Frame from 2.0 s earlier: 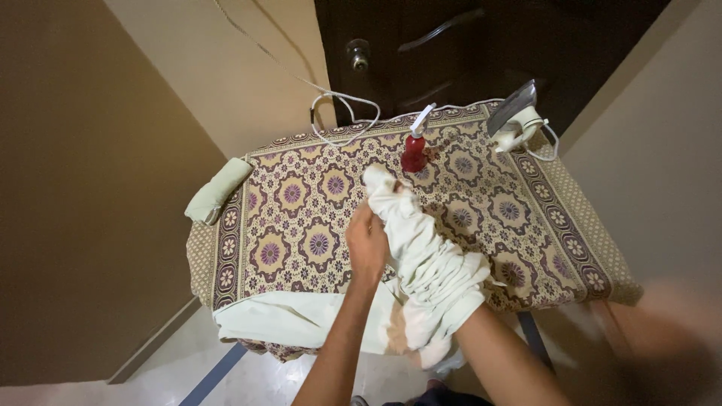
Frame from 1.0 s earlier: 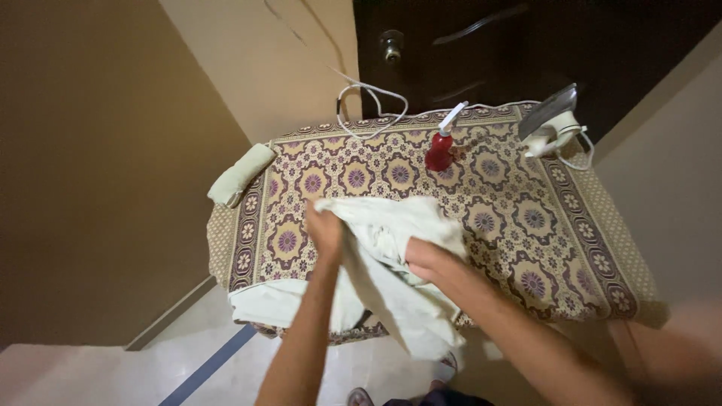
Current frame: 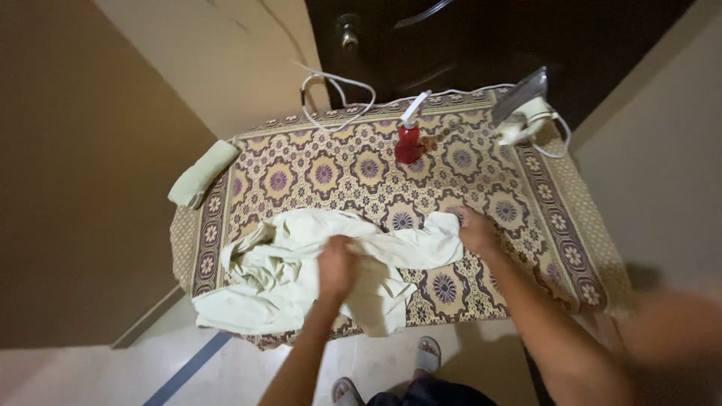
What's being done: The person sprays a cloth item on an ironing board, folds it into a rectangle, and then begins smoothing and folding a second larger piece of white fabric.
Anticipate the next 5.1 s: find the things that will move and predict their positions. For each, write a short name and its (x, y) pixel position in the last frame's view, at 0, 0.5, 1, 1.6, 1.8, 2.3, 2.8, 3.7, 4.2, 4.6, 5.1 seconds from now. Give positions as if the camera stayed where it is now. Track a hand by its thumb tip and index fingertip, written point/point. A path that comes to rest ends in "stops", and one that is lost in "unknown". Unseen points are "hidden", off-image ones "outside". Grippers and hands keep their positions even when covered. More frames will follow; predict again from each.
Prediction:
white cloth garment: (316, 268) (325, 266) (323, 269) (310, 270) (301, 263) (299, 213) (305, 235) (292, 240) (297, 240) (294, 250) (292, 237)
left hand: (347, 255)/(342, 239) (358, 303)/(345, 283) (323, 327)/(309, 327) (258, 300)/(247, 305) (215, 289)/(214, 293) (194, 187)/(167, 176) (318, 257)/(308, 241) (315, 227)/(322, 207) (288, 208)/(292, 198) (273, 227)/(274, 223) (230, 251)/(227, 234)
right hand: (461, 228)/(457, 211) (464, 197)/(469, 190) (522, 162)/(529, 154) (318, 247)/(316, 233) (321, 209)/(322, 212) (430, 100)/(432, 100) (357, 237)/(356, 223) (316, 185)/(321, 167) (360, 185)/(356, 164) (324, 224)/(320, 227) (338, 188)/(329, 178)

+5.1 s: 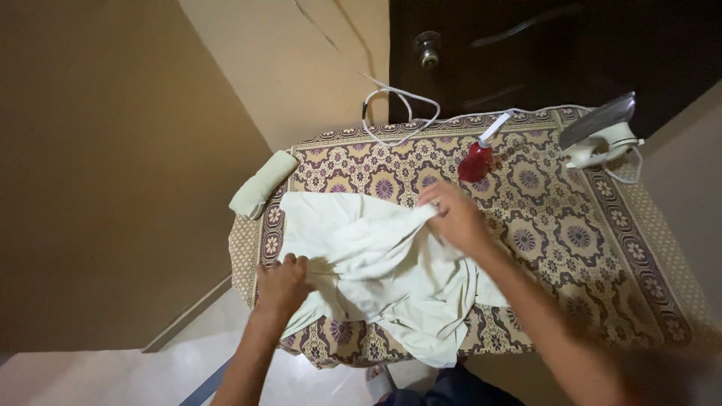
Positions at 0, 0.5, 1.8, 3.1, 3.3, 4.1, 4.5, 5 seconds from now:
white cloth garment: (378, 265) (389, 267) (420, 233) (416, 233) (414, 256) (443, 262) (449, 258) (450, 271)
left hand: (311, 276)/(307, 258) (387, 207)/(374, 196) (377, 147)/(374, 154) (462, 255)/(450, 270) (492, 282)/(479, 289) (422, 242)/(417, 253) (458, 276)/(442, 292) (426, 267)/(428, 280)
right hand: (429, 218)/(420, 207) (437, 179)/(436, 161) (425, 235)/(409, 220) (408, 225)/(401, 213) (404, 258)/(397, 246) (404, 240)/(398, 229) (409, 253)/(403, 242) (409, 245)/(403, 234)

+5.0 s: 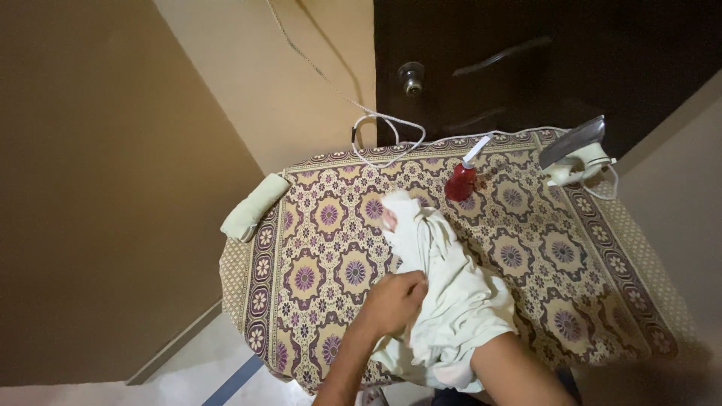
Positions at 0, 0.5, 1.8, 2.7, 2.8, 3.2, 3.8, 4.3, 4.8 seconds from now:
white cloth garment: (446, 288) (441, 289) (443, 282) (372, 290) (371, 287) (354, 293) (363, 295) (366, 294) (352, 297)
left hand: (422, 284)/(424, 296) (399, 268)/(396, 278) (432, 283)/(414, 275) (253, 309)/(230, 315) (285, 292)/(256, 284) (385, 287)/(382, 275) (366, 285)/(368, 279) (365, 296)/(364, 290) (276, 303)/(266, 299)
right hand: (405, 263)/(399, 252) (416, 284)/(410, 273) (404, 275)/(397, 267) (508, 224)/(505, 221) (488, 229)/(491, 221) (426, 257)/(422, 250) (453, 236)/(455, 235) (466, 214)/(460, 208) (416, 285)/(410, 260)

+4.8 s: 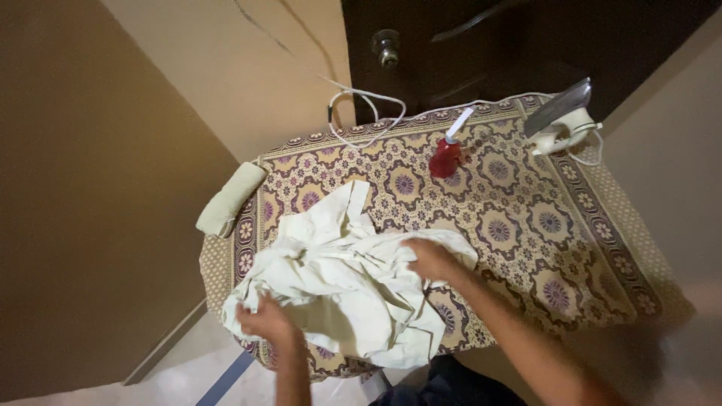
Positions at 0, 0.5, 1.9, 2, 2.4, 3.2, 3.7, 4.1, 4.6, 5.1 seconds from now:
white cloth garment: (344, 282) (363, 268) (339, 219) (326, 211) (348, 252) (386, 264) (383, 254) (382, 254) (385, 256) (386, 262)
left hand: (266, 293)/(255, 289) (316, 265)/(313, 250) (259, 121)/(262, 115) (204, 137)/(208, 118) (157, 199)/(169, 176) (345, 282)/(340, 276) (327, 269)/(318, 260) (320, 268)/(315, 260) (405, 291)/(402, 294) (431, 315)/(431, 310)
right hand: (409, 265)/(401, 241) (483, 197)/(485, 194) (433, 227)/(446, 201) (411, 248)/(420, 223) (445, 215)/(442, 228) (422, 268)/(415, 260) (373, 284)/(364, 259) (377, 254)/(389, 233) (418, 239)/(424, 226) (415, 246)/(405, 235)

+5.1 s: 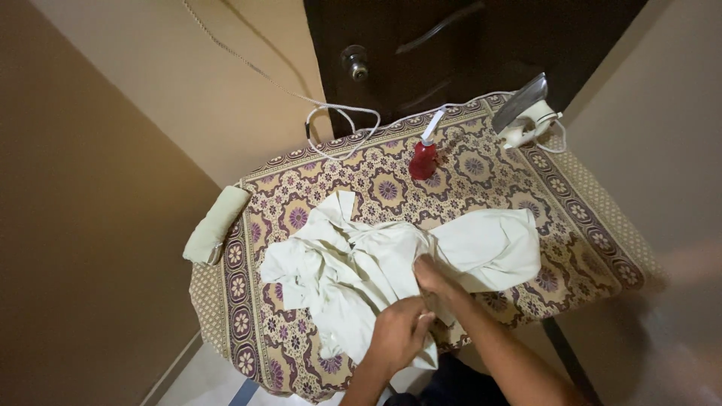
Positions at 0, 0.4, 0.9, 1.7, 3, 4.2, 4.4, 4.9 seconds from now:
white cloth garment: (378, 271) (389, 274) (396, 280) (404, 280) (403, 268) (405, 282) (403, 278) (371, 270)
left hand: (428, 317)/(428, 311) (462, 335)/(455, 332) (371, 254)/(367, 244) (352, 239)/(349, 240) (421, 262)/(414, 253) (432, 330)/(420, 311) (376, 296)/(364, 281) (326, 268)/(321, 252)
right hand: (405, 252)/(394, 242) (397, 250)/(385, 245) (402, 255)/(391, 252) (437, 240)/(425, 243) (548, 185)/(526, 192) (453, 241)/(449, 232) (454, 263)/(461, 241) (421, 286)/(447, 242)

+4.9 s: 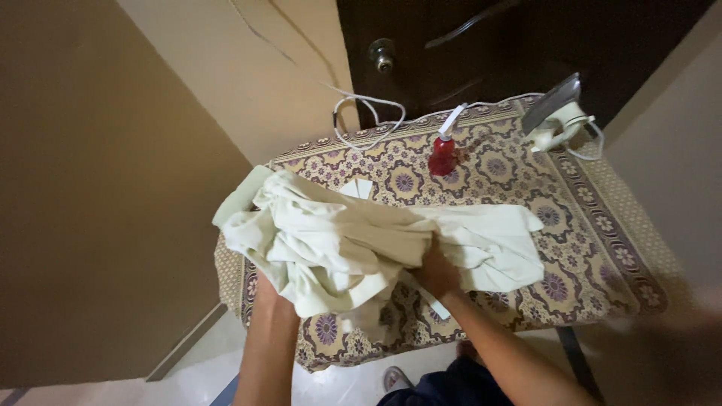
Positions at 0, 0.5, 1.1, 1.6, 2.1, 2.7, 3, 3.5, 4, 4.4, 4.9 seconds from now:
white cloth garment: (355, 242) (338, 229) (378, 217) (375, 221) (380, 218) (387, 225) (387, 233) (388, 240) (397, 245) (397, 247) (408, 252)
left hand: (309, 231)/(310, 218) (254, 205)/(251, 193) (326, 247)/(314, 245) (325, 249)/(316, 247) (350, 249)/(347, 244) (362, 252)/(362, 242) (401, 272)/(394, 266) (450, 302)/(456, 297) (456, 321)/(460, 314) (453, 321)/(457, 316) (396, 205)/(397, 194)
right hand: (404, 267)/(436, 230) (469, 210)/(474, 204) (419, 215)/(423, 202) (419, 219)/(423, 216) (403, 238)/(393, 232) (388, 254)/(379, 253) (403, 227)/(400, 232) (404, 226)/(401, 231) (404, 227)/(400, 233) (404, 229)/(400, 234) (411, 228)/(406, 234)

